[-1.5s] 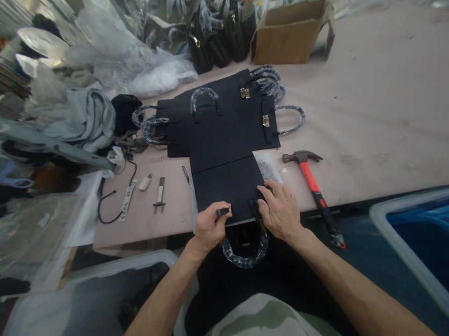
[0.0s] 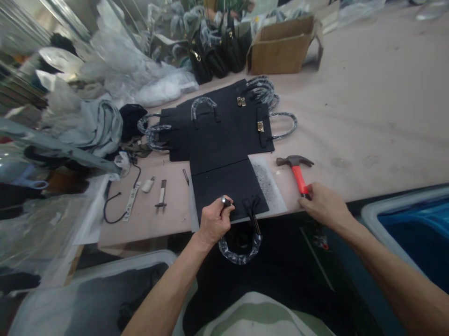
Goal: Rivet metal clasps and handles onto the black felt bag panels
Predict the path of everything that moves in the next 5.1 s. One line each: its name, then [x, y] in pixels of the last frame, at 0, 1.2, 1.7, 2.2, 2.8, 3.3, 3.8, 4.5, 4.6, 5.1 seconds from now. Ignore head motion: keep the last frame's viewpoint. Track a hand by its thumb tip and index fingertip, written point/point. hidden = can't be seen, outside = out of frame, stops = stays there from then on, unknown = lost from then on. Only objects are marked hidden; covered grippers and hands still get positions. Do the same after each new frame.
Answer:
red and black claw hammer: [306, 194] [324, 212] [309, 185] [308, 184] [308, 184] [308, 184] [308, 184] [308, 184] [308, 184] [305, 195]
flat dark metal punch: [225, 202] [229, 200] [228, 201] [211, 191] [162, 185] [174, 198] stops
thin round metal punch: [186, 176] [186, 176] [186, 176] [186, 176] [186, 176] [185, 183] [216, 194] [222, 201] [224, 202] [226, 202]
left hand: [231, 205]/[233, 202] [232, 205]/[234, 204] [231, 206]/[234, 203] [216, 193]/[218, 194] [178, 186]/[178, 188] [185, 177]/[184, 180] [221, 192]/[222, 196] [225, 202]/[229, 202] [227, 204]/[231, 204] [229, 204]/[233, 205]
right hand: [301, 196]/[304, 195] [283, 217]/[294, 228] [305, 181]/[306, 190] [243, 209]/[240, 193] [245, 205]/[240, 190] [244, 206]/[240, 191] [244, 208]/[240, 191] [251, 201]/[248, 188] [277, 184]/[276, 172] [289, 182]/[298, 187]

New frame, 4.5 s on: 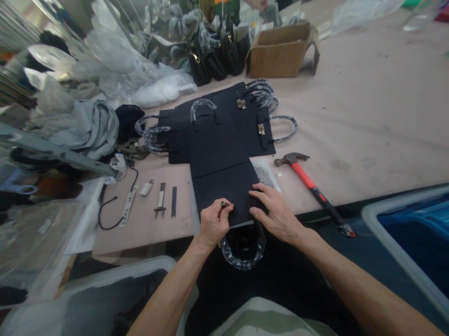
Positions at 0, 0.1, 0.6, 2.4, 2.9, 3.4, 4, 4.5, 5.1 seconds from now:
red and black claw hammer: [314, 189] [314, 189] [311, 198] [316, 178] stops
thin round metal punch: [226, 204] [228, 206] [230, 206] hidden hidden hidden [149, 195] [152, 202] [152, 202]
right hand: [255, 204]/[251, 191] [281, 186]/[280, 174] [294, 185]/[304, 190] unknown

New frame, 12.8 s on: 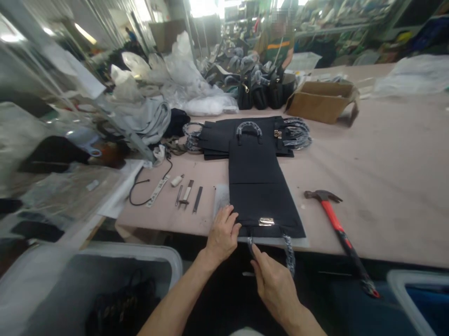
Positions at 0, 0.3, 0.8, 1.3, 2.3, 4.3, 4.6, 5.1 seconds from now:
two-pronged metal punch: [187, 194] [187, 194] [187, 194] [189, 190] [214, 212] [229, 200] stops
left hand: [237, 224]/[239, 215] [240, 227]/[240, 213] [189, 196]/[189, 195] [187, 196]/[186, 197] [223, 216]/[223, 213] [237, 206]/[239, 206] [240, 210]/[242, 210] [240, 212]/[243, 212]
right hand: [257, 262]/[251, 247] [259, 237]/[257, 226] [253, 221]/[251, 205] [253, 223]/[251, 206] [302, 241]/[304, 241] [253, 235]/[256, 233] [253, 234]/[249, 217] [252, 234]/[250, 214]

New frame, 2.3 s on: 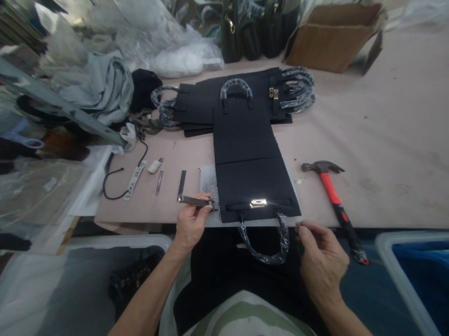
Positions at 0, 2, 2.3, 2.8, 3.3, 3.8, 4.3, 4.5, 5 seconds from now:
two-pronged metal punch: [196, 202] [208, 191] [208, 195] [209, 196] [210, 195] [210, 201] [219, 195] [221, 201] [225, 209]
left hand: [209, 205]/[208, 200] [218, 198]/[223, 195] [222, 204]/[226, 201] [223, 206]/[227, 203] [222, 202]/[224, 201] [223, 211]/[224, 208] [227, 205]/[230, 201] [228, 211]/[233, 208] [231, 214]/[234, 211]
right hand: [298, 224]/[300, 222] [242, 225]/[246, 221] [241, 226]/[238, 204] [241, 226]/[238, 200] [242, 228]/[246, 196] [240, 227]/[243, 199] [240, 220]/[239, 212] [256, 229]/[250, 230] [258, 240]/[252, 231]

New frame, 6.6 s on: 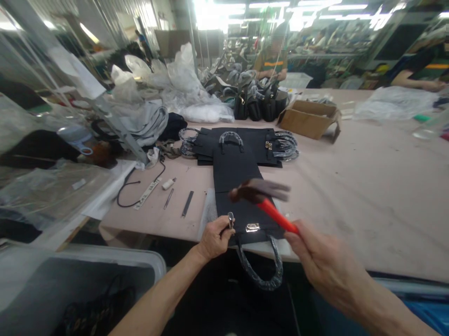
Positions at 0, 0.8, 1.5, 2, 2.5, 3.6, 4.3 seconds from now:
red and black claw hammer: [295, 231] [308, 235] [314, 237] stops
two-pronged metal punch: [231, 221] [232, 223] [231, 222] [218, 217] [243, 212] [241, 206] [245, 208]
left hand: [231, 229]/[236, 224] [231, 229]/[236, 226] [225, 224]/[229, 215] [227, 222]/[229, 220] [254, 217]/[252, 216] [250, 213]/[250, 211] [254, 215]/[255, 214]

